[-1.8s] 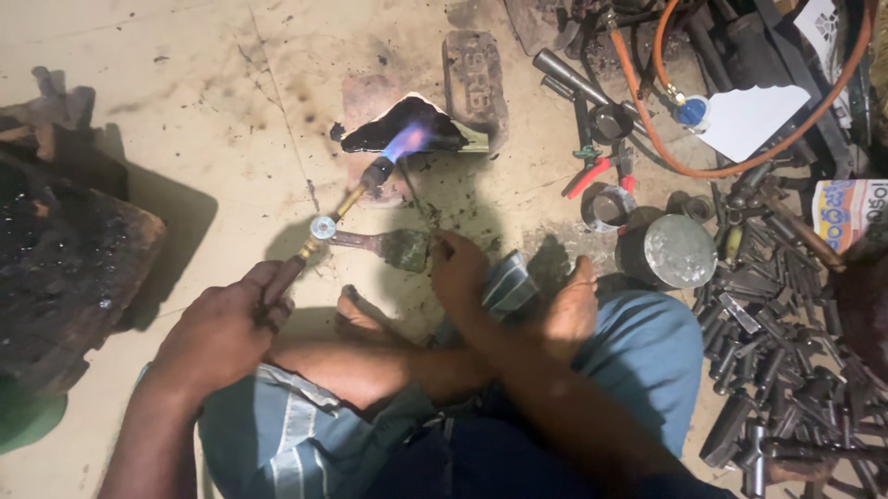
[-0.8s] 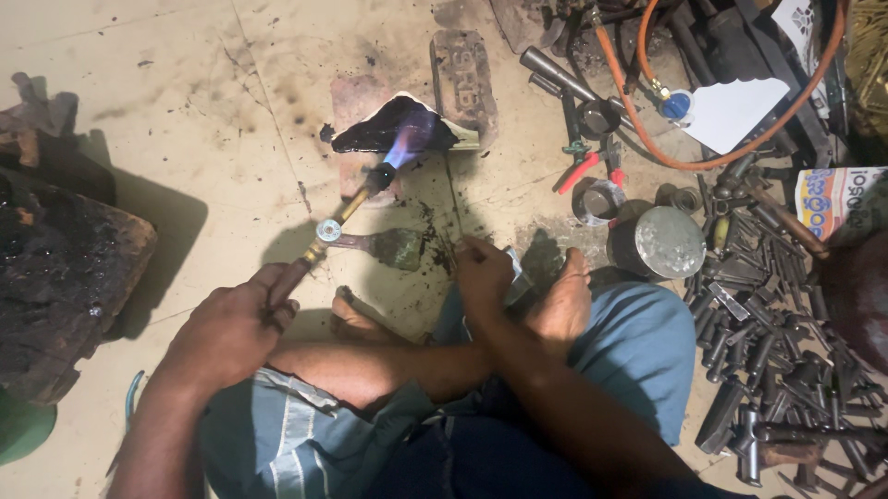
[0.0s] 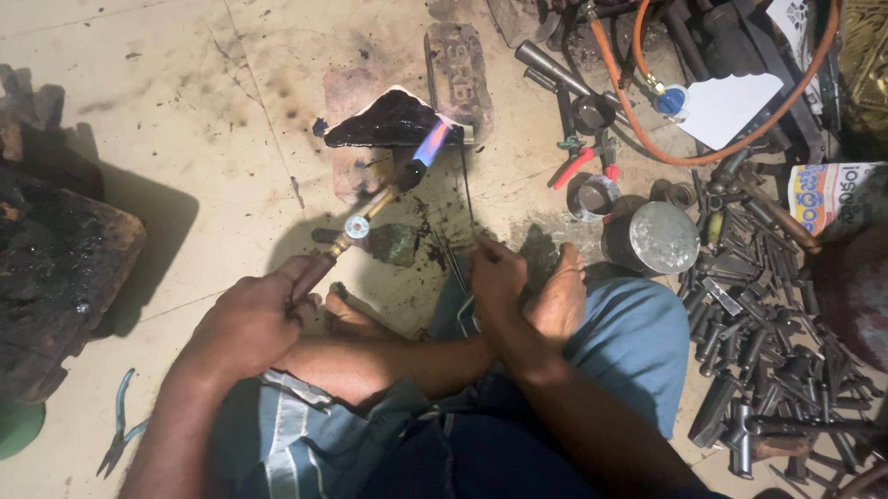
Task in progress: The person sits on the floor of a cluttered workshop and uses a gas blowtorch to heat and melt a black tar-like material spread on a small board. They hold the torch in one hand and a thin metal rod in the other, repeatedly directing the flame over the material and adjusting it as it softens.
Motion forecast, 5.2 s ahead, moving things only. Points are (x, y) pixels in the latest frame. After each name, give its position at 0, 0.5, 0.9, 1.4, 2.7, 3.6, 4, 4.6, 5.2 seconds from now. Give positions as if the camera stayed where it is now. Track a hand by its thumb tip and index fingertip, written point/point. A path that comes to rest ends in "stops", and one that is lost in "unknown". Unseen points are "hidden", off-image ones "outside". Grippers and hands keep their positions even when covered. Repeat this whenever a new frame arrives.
brass gas blowtorch: (357, 229) (342, 223) (348, 224) (354, 226) (358, 225) (375, 224) (358, 221) (316, 211) (341, 218)
thin metal rod: (469, 195) (446, 195) (466, 195) (463, 198) (467, 196) (474, 195) (464, 195) (461, 188) (450, 191)
left hand: (291, 311)/(317, 259) (295, 305)/(307, 255) (297, 302)/(316, 251) (298, 306)/(318, 257) (304, 304)/(321, 255) (326, 295)/(333, 258) (310, 297)/(324, 254) (289, 288)/(290, 244) (301, 294)/(309, 250)
right hand: (478, 251)/(479, 236) (459, 237)/(462, 226) (477, 251)/(478, 236) (478, 254)/(476, 240) (485, 254)/(482, 240) (487, 250)/(484, 237) (482, 249)/(481, 238) (475, 232)/(473, 220) (467, 241)/(469, 231)

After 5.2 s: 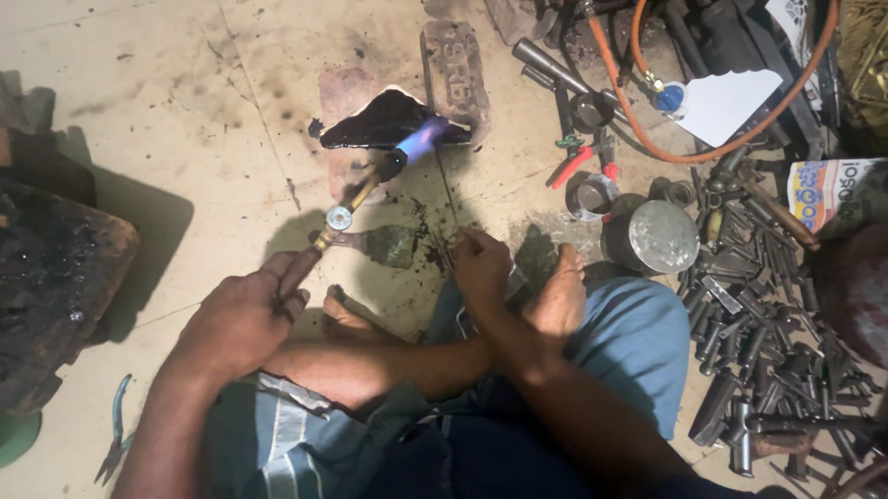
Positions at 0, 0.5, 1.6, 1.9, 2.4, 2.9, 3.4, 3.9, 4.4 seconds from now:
brass gas blowtorch: (339, 220) (345, 220) (374, 213) (367, 217) (373, 218) (386, 224) (348, 219) (324, 209) (312, 207)
thin metal rod: (448, 191) (454, 194) (470, 191) (467, 194) (470, 198) (476, 201) (456, 198) (450, 188) (422, 168)
left hand: (299, 298)/(306, 253) (300, 302)/(309, 255) (330, 289)/(323, 260) (321, 290)/(322, 256) (332, 291)/(327, 264) (336, 299)/(335, 266) (306, 299)/(312, 260) (295, 286)/(298, 243) (289, 286)/(288, 242)
right hand: (466, 242)/(468, 231) (475, 247)/(471, 234) (481, 244)/(478, 230) (476, 242)/(474, 231) (481, 260)/(476, 247) (484, 264)/(480, 252) (472, 259)/(471, 246) (459, 235)/(462, 223) (429, 193)/(432, 183)

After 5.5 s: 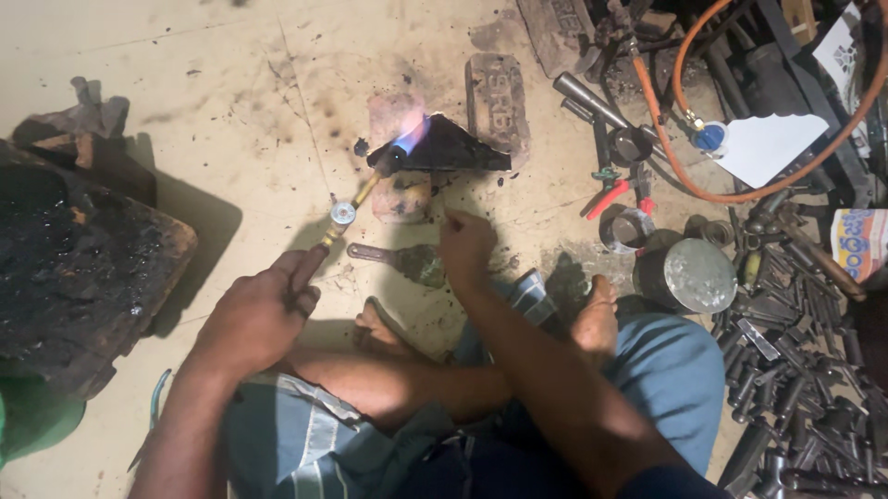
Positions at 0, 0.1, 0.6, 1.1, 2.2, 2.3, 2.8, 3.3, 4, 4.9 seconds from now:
brass gas blowtorch: (343, 216) (337, 219) (320, 235) (318, 238) (304, 241) (307, 241) (317, 240) (323, 245) (337, 247) (337, 246)
thin metal rod: (440, 194) (438, 203) (423, 203) (429, 204) (466, 198) (466, 197) (479, 191) (483, 195) (496, 203) (490, 217)
left hand: (316, 293)/(319, 247) (308, 297)/(312, 250) (293, 309)/(293, 267) (286, 314)/(292, 269) (279, 320)/(275, 275) (282, 321)/(280, 274) (288, 318)/(289, 273) (277, 335)/(294, 277) (284, 333)/(306, 274) (279, 334)/(305, 275)
right hand: (445, 222)/(449, 210) (445, 232)/(448, 222) (449, 241)/(447, 231) (456, 238)/(451, 228) (478, 221)/(476, 211) (477, 217)/(474, 209) (488, 213)/(487, 205) (492, 219)/(493, 211) (500, 234)/(502, 222) (497, 257)/(498, 245)

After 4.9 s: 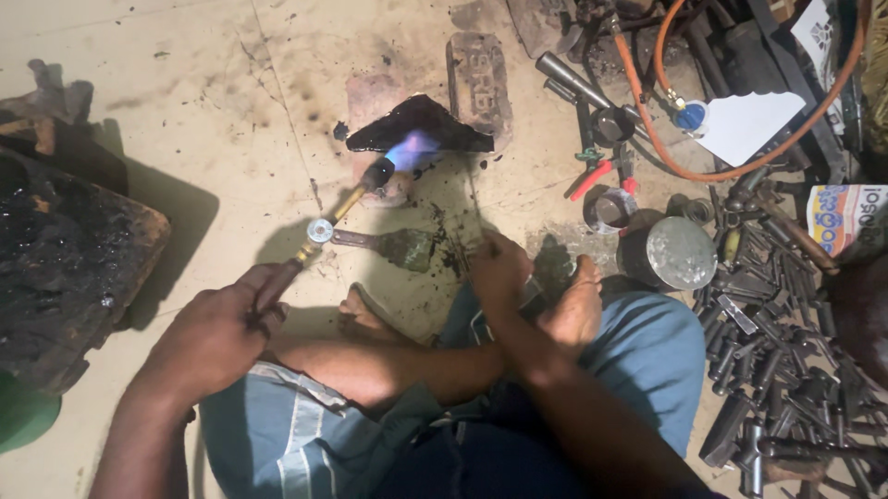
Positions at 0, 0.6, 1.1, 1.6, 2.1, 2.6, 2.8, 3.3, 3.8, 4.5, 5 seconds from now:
brass gas blowtorch: (322, 233) (298, 255) (238, 243) (283, 239) (326, 229) (309, 225) (309, 223) (328, 225) (336, 234) (343, 210) (317, 204)
thin metal rod: (476, 201) (451, 202) (396, 196) (457, 202) (455, 194) (462, 187) (450, 188) (452, 194) (478, 197) (486, 198) (447, 202)
left hand: (266, 322)/(290, 263) (258, 338)/(268, 291) (220, 325)/(207, 283) (254, 321)/(253, 273) (271, 318)/(297, 260) (281, 302)/(280, 258) (283, 300)/(280, 255) (292, 304)/(296, 260) (283, 316)/(301, 273) (312, 288)/(311, 246) (294, 283)/(290, 240)
right hand: (484, 241)/(485, 228) (443, 262)/(449, 254) (413, 250)/(417, 247) (464, 263)/(467, 250) (463, 241)/(465, 228) (469, 222)/(473, 209) (459, 218)/(462, 205) (465, 229)/(468, 222) (487, 238)/(487, 229) (496, 243)/(496, 240) (457, 246)/(459, 240)

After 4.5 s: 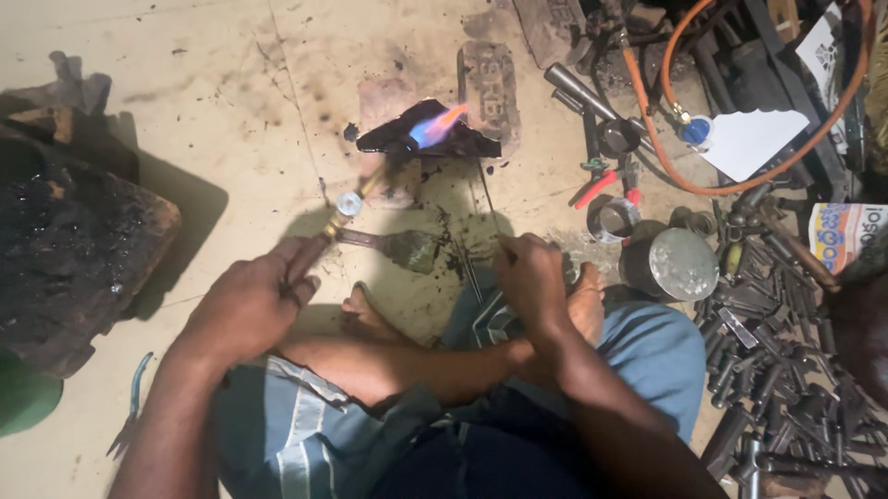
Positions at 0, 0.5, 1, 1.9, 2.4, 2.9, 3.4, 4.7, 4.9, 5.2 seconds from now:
brass gas blowtorch: (348, 208) (323, 202) (300, 197) (275, 203) (305, 207) (346, 220) (361, 227) (299, 194) stops
thin metal rod: (490, 202) (451, 205) (443, 208) (397, 197) (454, 191) (477, 207) (492, 211) (454, 195) stops
left hand: (315, 284)/(315, 243) (296, 279)/(295, 236) (280, 277)/(277, 232) (255, 286)/(251, 241) (279, 285)/(278, 239) (314, 294)/(313, 255) (311, 303)/(327, 255) (280, 275)/(272, 231) stops
right hand: (498, 248)/(499, 245) (460, 250)/(462, 244) (456, 263)/(456, 254) (429, 262)/(430, 259) (464, 230)/(465, 226) (488, 259)/(491, 257) (500, 265)/(503, 269) (465, 239)/(468, 234) (467, 239)/(465, 224) (467, 228)/(468, 219)

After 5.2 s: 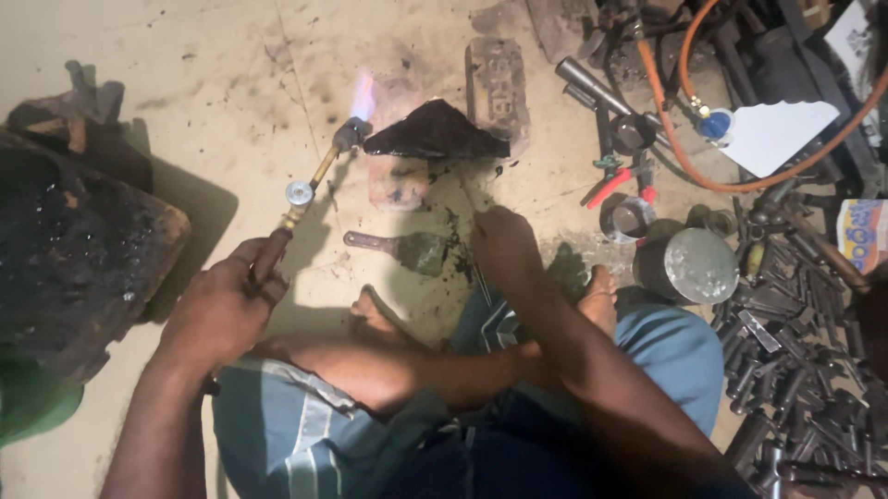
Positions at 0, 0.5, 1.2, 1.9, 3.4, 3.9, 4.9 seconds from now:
brass gas blowtorch: (300, 197) (302, 201) (299, 212) (292, 212) (330, 219) (363, 235) (538, 191)
thin metal rod: (466, 195) (455, 188) (418, 208) (451, 207) (492, 192) (539, 175) hidden
left hand: (283, 280)/(276, 239) (284, 286)/(275, 244) (276, 295)/(273, 248) (272, 298)/(263, 254) (305, 298)/(303, 251) (315, 312)/(330, 259) (491, 250)/(483, 266)
right hand: (476, 229)/(477, 221) (462, 219)/(466, 218) (443, 261)/(442, 256) (466, 250)/(470, 239) (501, 228)/(501, 225) (551, 228)/(551, 221) (605, 219)/(611, 177)

